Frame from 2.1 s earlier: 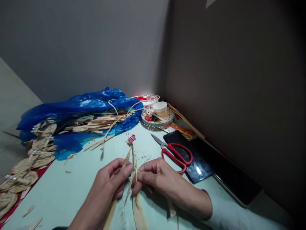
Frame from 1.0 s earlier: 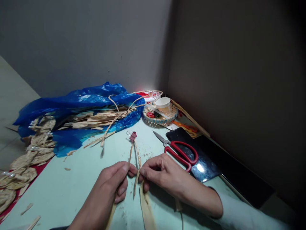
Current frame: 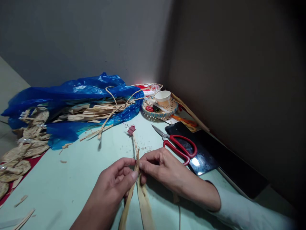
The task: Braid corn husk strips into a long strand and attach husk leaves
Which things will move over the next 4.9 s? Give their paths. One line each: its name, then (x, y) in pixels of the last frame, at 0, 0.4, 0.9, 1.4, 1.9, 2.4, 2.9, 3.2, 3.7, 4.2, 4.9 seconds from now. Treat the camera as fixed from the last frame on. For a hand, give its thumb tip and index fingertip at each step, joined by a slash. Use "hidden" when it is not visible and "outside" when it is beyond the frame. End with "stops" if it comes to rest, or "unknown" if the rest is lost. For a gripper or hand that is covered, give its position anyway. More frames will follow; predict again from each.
narrow corn husk strip: (130, 193) (128, 194) (131, 203) (148, 203) (167, 202) hidden hidden hidden hidden hidden hidden
left hand: (143, 168)/(138, 166) (139, 167)/(133, 179) (138, 172)/(133, 186) (139, 181)/(143, 186) (143, 164)/(143, 165) (144, 168)/(140, 175) (143, 167)/(138, 177) (146, 169)/(141, 175) (143, 165)/(138, 176) (142, 168)/(138, 173) (140, 174)/(136, 184)
right hand: (139, 163)/(140, 181) (139, 166)/(144, 184) (139, 168)/(143, 185) (134, 166)/(139, 184) (138, 163)/(143, 183) (139, 162)/(142, 164) (146, 169)/(150, 176) (150, 181)/(145, 185) (140, 188)/(136, 193) (135, 170)/(137, 186) (140, 171)/(149, 188)

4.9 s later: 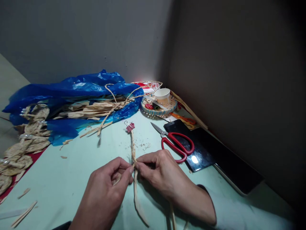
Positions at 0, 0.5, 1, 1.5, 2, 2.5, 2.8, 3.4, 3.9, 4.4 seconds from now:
left hand: (138, 169)/(134, 179) (133, 186)/(142, 176) unknown
right hand: (138, 167)/(146, 182) (136, 165)/(153, 177) (135, 164)/(138, 180) (143, 170)/(141, 185) (145, 197)/(137, 189) (134, 171)/(135, 181) (136, 169)/(143, 187) (138, 171)/(145, 188) (134, 172)/(137, 194) (145, 172)/(153, 187)

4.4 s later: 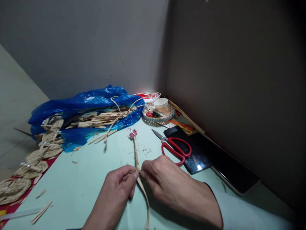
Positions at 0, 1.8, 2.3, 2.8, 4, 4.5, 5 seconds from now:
right hand: (146, 172)/(154, 185) (138, 174)/(143, 192) (135, 172)/(141, 191) (142, 175)/(141, 192) (140, 175)/(142, 191) (141, 177)/(142, 189) (136, 176)/(139, 189)

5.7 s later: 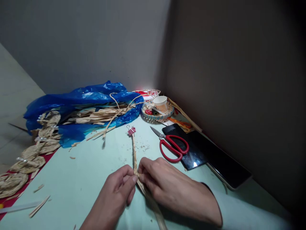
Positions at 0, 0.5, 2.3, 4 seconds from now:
left hand: (142, 174)/(134, 185) (140, 170)/(135, 184) (135, 179)/(135, 196) (140, 174)/(131, 184)
right hand: (143, 176)/(145, 182) (146, 199)/(134, 193) (134, 180)/(136, 190) (128, 127)/(132, 127)

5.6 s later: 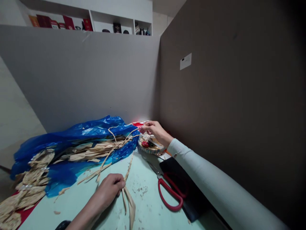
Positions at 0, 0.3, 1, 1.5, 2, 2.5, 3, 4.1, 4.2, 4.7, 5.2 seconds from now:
pink binder clip: (142, 130) (140, 158) (133, 174) (133, 173) (136, 170) (130, 168) stops
left hand: (126, 183)/(120, 189) (128, 180)/(123, 188) (129, 178)/(130, 178) (130, 182)/(131, 180) (129, 182)/(132, 173) (129, 183)/(132, 177) (133, 186)/(134, 185) (133, 182)/(127, 195) (134, 182)/(127, 195) (135, 184)/(132, 193) (135, 186)/(131, 192)
right hand: (141, 128)/(139, 132) (140, 155)/(141, 159) (133, 169)/(135, 174) (132, 167)/(134, 173) (136, 165)/(138, 170) (130, 163)/(131, 168) (129, 164)/(129, 168) (134, 184)/(133, 181) (134, 187)/(132, 185) (138, 192)/(137, 197) (137, 196)/(138, 198)

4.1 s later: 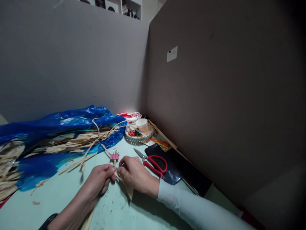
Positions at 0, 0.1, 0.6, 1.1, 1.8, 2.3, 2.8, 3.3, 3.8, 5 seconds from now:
braided corn husk strand: (115, 166) (115, 165) (115, 165) (116, 163) (116, 164) (115, 164) (115, 164) (117, 178) hidden hidden
wide corn husk leaf: (163, 135) (163, 135) (163, 135) (163, 135) (161, 132) (160, 131) (163, 121) (129, 178) (128, 182) (131, 185)
left hand: (120, 165)/(114, 177) (121, 165)/(115, 177) (122, 167)/(119, 175) (122, 169)/(118, 174) (121, 168)/(119, 176) (121, 167)/(120, 176) (120, 167)/(116, 161) (120, 168)/(122, 168) (123, 164)/(118, 173) (124, 172)/(121, 175)
right hand: (121, 167)/(120, 165) (121, 169)/(119, 169) (125, 173)/(124, 178) (123, 177)/(125, 178) (148, 134)/(151, 135) (159, 132)/(160, 127) (158, 127)/(160, 123) (127, 167)/(124, 168) (125, 170)/(123, 171) (124, 167)/(125, 170)

